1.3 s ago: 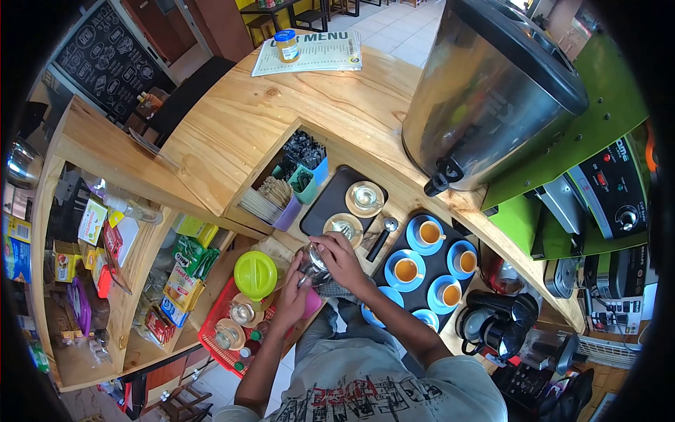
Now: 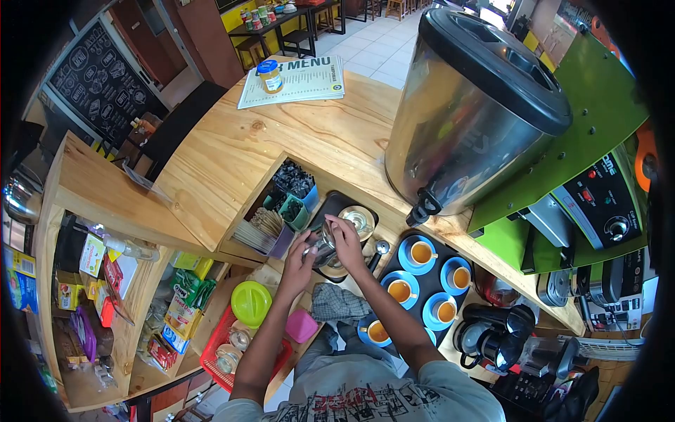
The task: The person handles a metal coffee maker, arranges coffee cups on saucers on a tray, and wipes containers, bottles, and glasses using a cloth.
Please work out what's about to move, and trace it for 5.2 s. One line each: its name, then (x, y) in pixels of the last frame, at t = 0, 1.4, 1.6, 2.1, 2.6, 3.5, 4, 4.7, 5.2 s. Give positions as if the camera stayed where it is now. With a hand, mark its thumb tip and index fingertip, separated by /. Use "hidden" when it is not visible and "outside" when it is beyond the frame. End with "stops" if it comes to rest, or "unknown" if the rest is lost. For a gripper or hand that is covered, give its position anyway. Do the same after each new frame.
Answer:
stainless steel coffee pot: (322, 244) (320, 239) (319, 240) (320, 240) (321, 244) (308, 273) (296, 298) (295, 307) (295, 299)
left hand: (313, 248)/(316, 243) (313, 244)/(313, 235) (312, 244)/(313, 236) (313, 245)/(313, 239) (313, 248)/(315, 240) (298, 287)/(305, 288) (296, 318)/(299, 305) (309, 330)/(312, 322) (312, 321)/(311, 317)
right hand: (336, 225)/(328, 217) (336, 222)/(329, 213) (336, 223)/(329, 214) (336, 223)/(328, 215) (335, 224)/(330, 216) (317, 260)/(310, 246) (293, 294)/(284, 285) (293, 305)/(281, 297) (292, 297)/(282, 290)

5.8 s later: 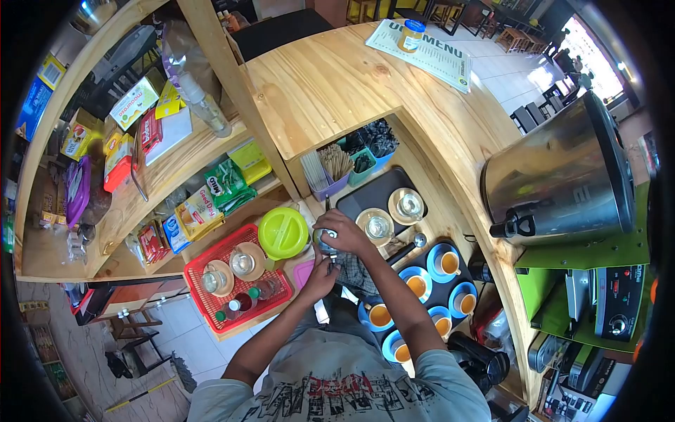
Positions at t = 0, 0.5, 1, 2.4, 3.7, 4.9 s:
pitcher with lime green lid: (283, 233) (283, 233) (283, 233) (285, 229) (271, 227) (270, 223)
left hand: (337, 267)/(333, 258) (336, 261)/(335, 253) (338, 262)/(317, 237) (275, 245)/(265, 224) (264, 244)/(248, 222) (326, 249)/(316, 235)
right hand: (325, 235)/(317, 226) (323, 231)/(315, 222) (329, 229)/(326, 219) (291, 246)/(305, 217) (282, 231)/(288, 207) (336, 244)/(348, 226)

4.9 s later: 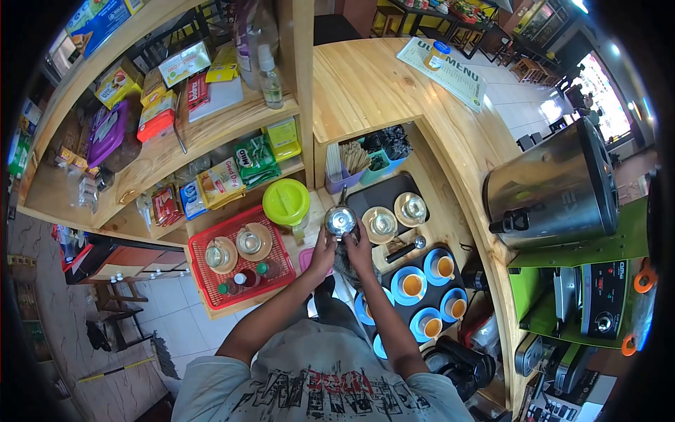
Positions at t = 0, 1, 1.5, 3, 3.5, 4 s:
grey checked cloth: (347, 268) (347, 268) (347, 268) (346, 254) (344, 253) (346, 245)
left hand: (335, 236)/(326, 223) (340, 238)/(330, 221) (328, 244)/(318, 228) (332, 273)/(327, 253) (345, 269)/(337, 256) (345, 260)/(341, 245)
right hand: (344, 233)/(357, 219) (345, 222)/(353, 203) (342, 229)/(353, 212) (343, 266)/(353, 247) (347, 268)/(349, 256) (345, 258)/(352, 245)

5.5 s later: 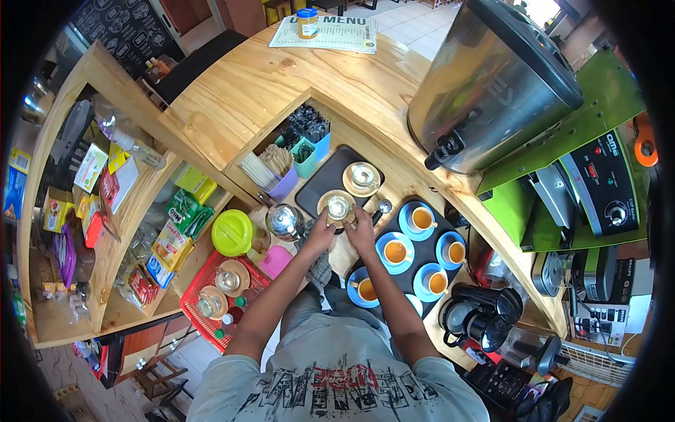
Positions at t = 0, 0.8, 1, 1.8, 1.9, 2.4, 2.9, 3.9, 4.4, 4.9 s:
left hand: (334, 226)/(328, 205) (329, 214)/(327, 196) (337, 198)/(337, 181) (355, 187)/(353, 170) (357, 187)/(354, 170) (352, 186)/(356, 168) (333, 191)/(330, 179) (346, 185)/(347, 176) (354, 180)/(356, 170) (355, 182)/(358, 175)
right hand: (343, 222)/(354, 204) (348, 213)/(360, 201) (356, 203)/(367, 194) (363, 195)/(377, 185) (362, 194)/(376, 184) (357, 193)/(376, 182) (350, 211)/(364, 198) (365, 193)/(379, 187) stops

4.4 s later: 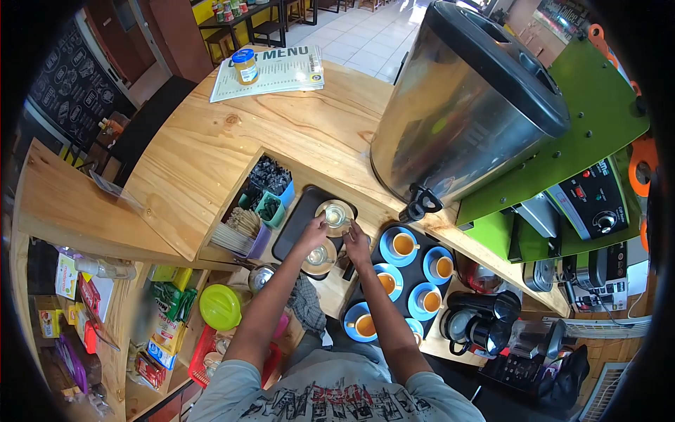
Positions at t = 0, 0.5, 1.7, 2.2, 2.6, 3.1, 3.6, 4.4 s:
left hand: (327, 223)/(327, 212) (328, 225)/(330, 216) (245, 368)/(233, 345) (211, 415)/(194, 403) (219, 398)/(200, 390) (223, 383)/(202, 373) stops
right hand: (342, 232)/(353, 219) (340, 236)/(353, 220) (250, 355)/(243, 339) (215, 411)/(207, 401) (211, 388)/(195, 380) (225, 375)/(203, 370) (224, 375)/(207, 368) (222, 377)/(212, 366)

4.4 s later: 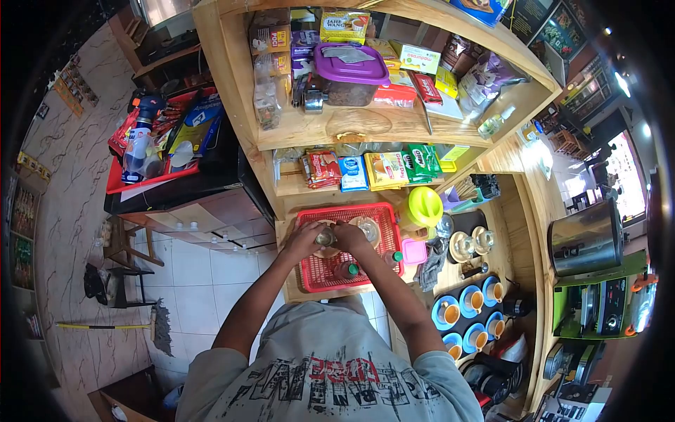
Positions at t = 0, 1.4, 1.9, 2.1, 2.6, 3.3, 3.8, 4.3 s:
left hand: (322, 248)/(325, 223) (363, 243)/(361, 223) (365, 242)/(368, 221) (366, 243)/(368, 220) (364, 244)/(369, 217) (362, 244)/(368, 218) (360, 245)/(369, 218) (344, 241)/(355, 213)
right hand: (332, 246)/(333, 231) (372, 231)/(362, 221) (374, 240)/(368, 220) stops

